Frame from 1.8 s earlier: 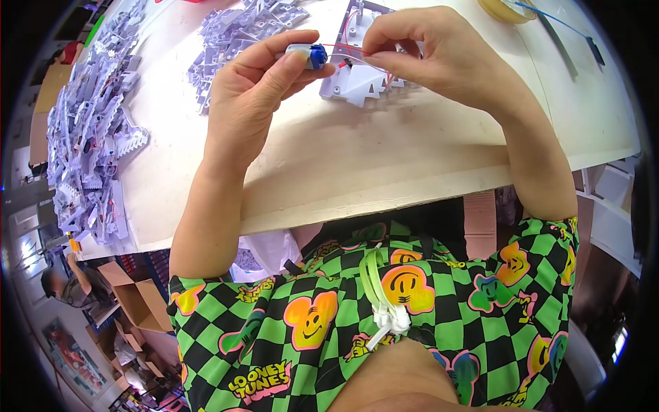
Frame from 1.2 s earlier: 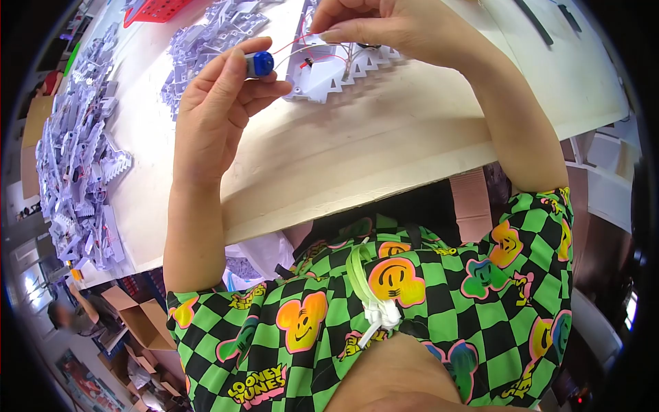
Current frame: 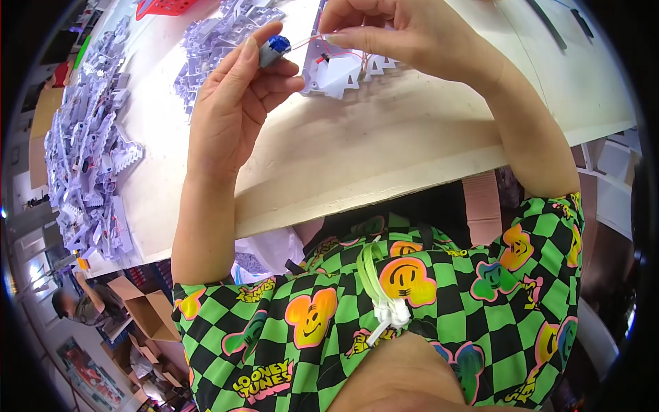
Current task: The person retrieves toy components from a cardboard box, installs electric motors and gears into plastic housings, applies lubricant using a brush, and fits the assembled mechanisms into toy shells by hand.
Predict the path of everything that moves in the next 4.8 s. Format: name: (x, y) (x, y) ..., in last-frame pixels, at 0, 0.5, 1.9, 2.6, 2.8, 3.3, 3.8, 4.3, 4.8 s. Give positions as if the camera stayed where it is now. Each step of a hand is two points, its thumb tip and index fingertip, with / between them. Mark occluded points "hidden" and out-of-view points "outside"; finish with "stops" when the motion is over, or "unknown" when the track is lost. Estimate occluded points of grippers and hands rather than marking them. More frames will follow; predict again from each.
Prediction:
small motor with blue cap and wires: (273, 50) (282, 60) (257, 43) (273, 67) (285, 68) (290, 62) (307, 65) (300, 60) (305, 65)
left hand: (248, 51)/(278, 31) (265, 53)/(282, 38) (229, 46)/(254, 29) (269, 66)/(279, 54) (278, 73)/(289, 55) (282, 75)/(290, 46) (303, 86)/(300, 53) (297, 79)/(290, 46) (303, 81)/(298, 54)
right hand: (344, 44)/(337, 35) (336, 35)/(329, 32) (377, 9)/outside (378, 7)/(369, 8) (379, 13)/(375, 17) (346, 52)/(328, 44) (319, 74)/(330, 50) (326, 63)/(321, 54) (340, 51)/(336, 44)

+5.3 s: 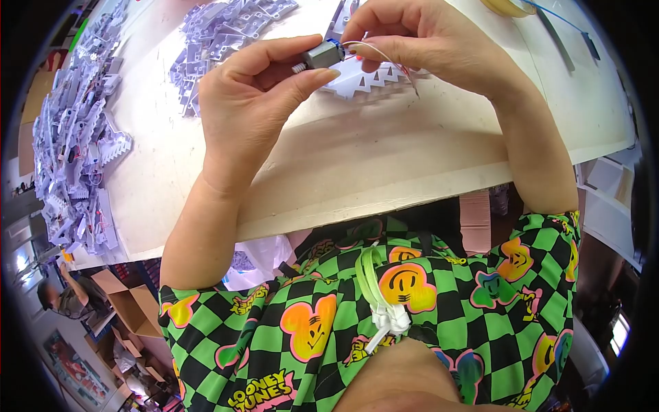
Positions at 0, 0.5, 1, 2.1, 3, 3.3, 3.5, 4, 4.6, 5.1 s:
small motor with blue cap and wires: (324, 56) (327, 57) (324, 52) (284, 49) (298, 104) (300, 105) (300, 108) (303, 111) (308, 104) (310, 105)
small lavender gearbox housing: hidden hidden hidden (222, 113) (283, 126) (284, 128) (285, 129) (293, 131) (297, 123) (298, 122)
lavender serrated toy shell with speaker: (369, 68) (369, 68) (369, 68) (348, 66) (402, 26) stops
left hand: (322, 72)/(315, 41) (327, 76)/(320, 40) (324, 72)/(317, 38) (234, 116)/(225, 99) (298, 131)/(285, 93) (297, 129)/(286, 95) (296, 130)/(287, 97) (303, 134)/(307, 98) (300, 133)/(301, 94) (306, 133)/(306, 94)
right hand: (361, 49)/(345, 49) (355, 57)/(347, 52) (363, 36)/(343, 32) (313, 43)/(304, 29) (330, 95)/(318, 78) (330, 99)/(319, 79) (331, 97)/(318, 80) (335, 83)/(325, 70) (353, 88)/(355, 78) (347, 85)/(344, 76)

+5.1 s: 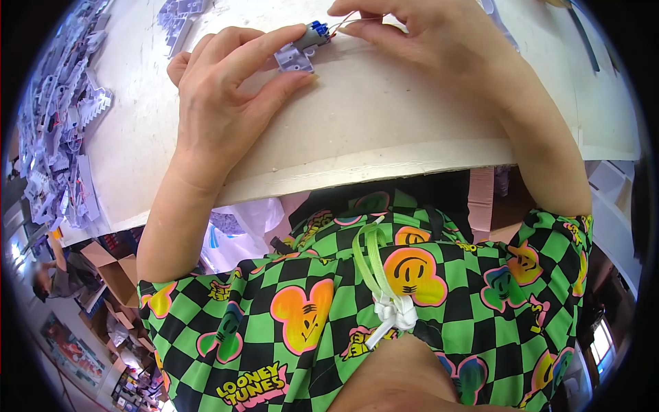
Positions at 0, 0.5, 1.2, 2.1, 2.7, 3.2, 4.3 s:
small lavender gearbox housing: (293, 58) (290, 58) (290, 58) (307, 54) (295, 45) stops
left hand: (302, 83)/(307, 35) (294, 80)/(298, 34) (299, 79)/(302, 36) (312, 77)/(315, 34) outside outside (304, 48)/outside
right hand: (361, 26)/(358, 16) (360, 33)/(362, 26) (354, 27)/(361, 23) (369, 21)/outside (416, 31)/(403, 13) (441, 17)/outside outside

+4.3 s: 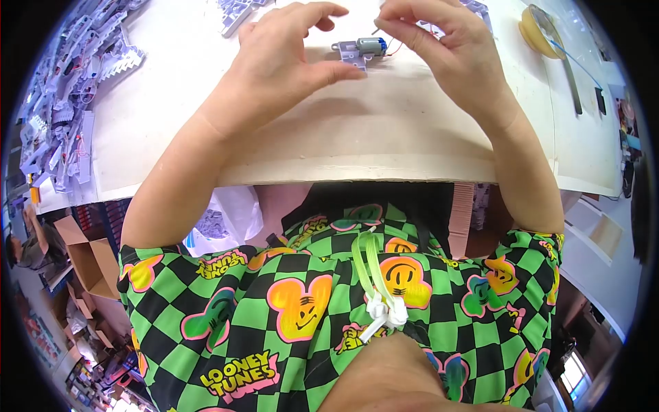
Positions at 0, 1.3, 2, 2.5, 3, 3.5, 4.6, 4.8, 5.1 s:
small motor with blue cap and wires: (371, 46) hidden (398, 52) (401, 97) (394, 92) stops
small lavender gearbox housing: (352, 57) (356, 55) (379, 62) (383, 108) (375, 99) stops
thin metal pin: (376, 31) (342, 42) hidden hidden hidden hidden hidden (362, 85) (366, 88)
small white gear: hidden hidden hidden hidden outside (379, 60) (404, 71) (383, 91) (375, 92)
left hand: (352, 67)/(347, 9) (347, 62)/(348, 31) (361, 86)/(355, 50) (381, 115)/(377, 80) (377, 77)/(376, 44) (368, 64)/(377, 67) (367, 100)/(372, 67) (373, 112)/(368, 80) (371, 111)/(368, 80)
right hand: (388, 27)/(386, 21) (368, 52)/(366, 44) (423, 47)/(415, 31) outside outside (390, 64)/(391, 68) (412, 80)/(413, 65) (394, 97)/(393, 87) (389, 99)/(383, 86)

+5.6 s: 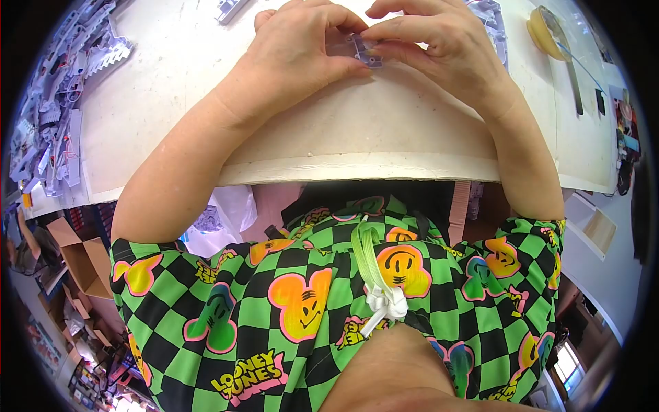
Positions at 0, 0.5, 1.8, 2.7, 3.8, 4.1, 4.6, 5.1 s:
small lavender gearbox housing: (367, 51) (367, 52) (371, 51) (401, 42) stops
small white gear: (367, 46) (368, 46) hidden hidden (404, 40) stops
blue-handled brush: (580, 64) (580, 64) (580, 64) (562, 37) (502, 39) (504, 36) (506, 36) (512, 40)
left hand: (367, 67)/(356, 37) (369, 68)/(360, 37) (364, 66)/(361, 22) (272, 1)/outside (352, 60)/(351, 18) (375, 70)/(361, 29) (398, 72)/(380, 28) (391, 65)/(375, 26)
right hand: (382, 54)/(375, 37) (384, 52)/(380, 37) (430, 41)/(399, 29) (584, 56)/(581, 53) (570, 55)/(553, 31) (555, 52)/(545, 30) (552, 48)/(543, 29) (558, 56)/(556, 38)

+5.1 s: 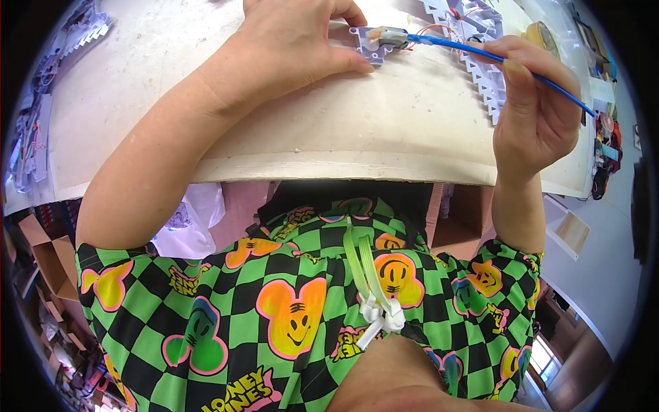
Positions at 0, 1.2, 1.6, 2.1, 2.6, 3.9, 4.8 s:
blue-handled brush: (482, 53) (483, 66) (486, 68) (487, 67) (485, 62) (563, 77) (596, 83)
left hand: (359, 67)/(350, 30) (373, 75)/(359, 35) (375, 74)/(362, 33) (377, 73)/(363, 33) (379, 73)/(363, 32) (312, 10)/outside unknown
right hand: (522, 69)/(522, 53) (522, 79)/(521, 67) (528, 89)/(529, 74) (531, 89)/(532, 75) (528, 82)/(527, 68) (571, 82)/(567, 79) (516, 45)/(517, 50)

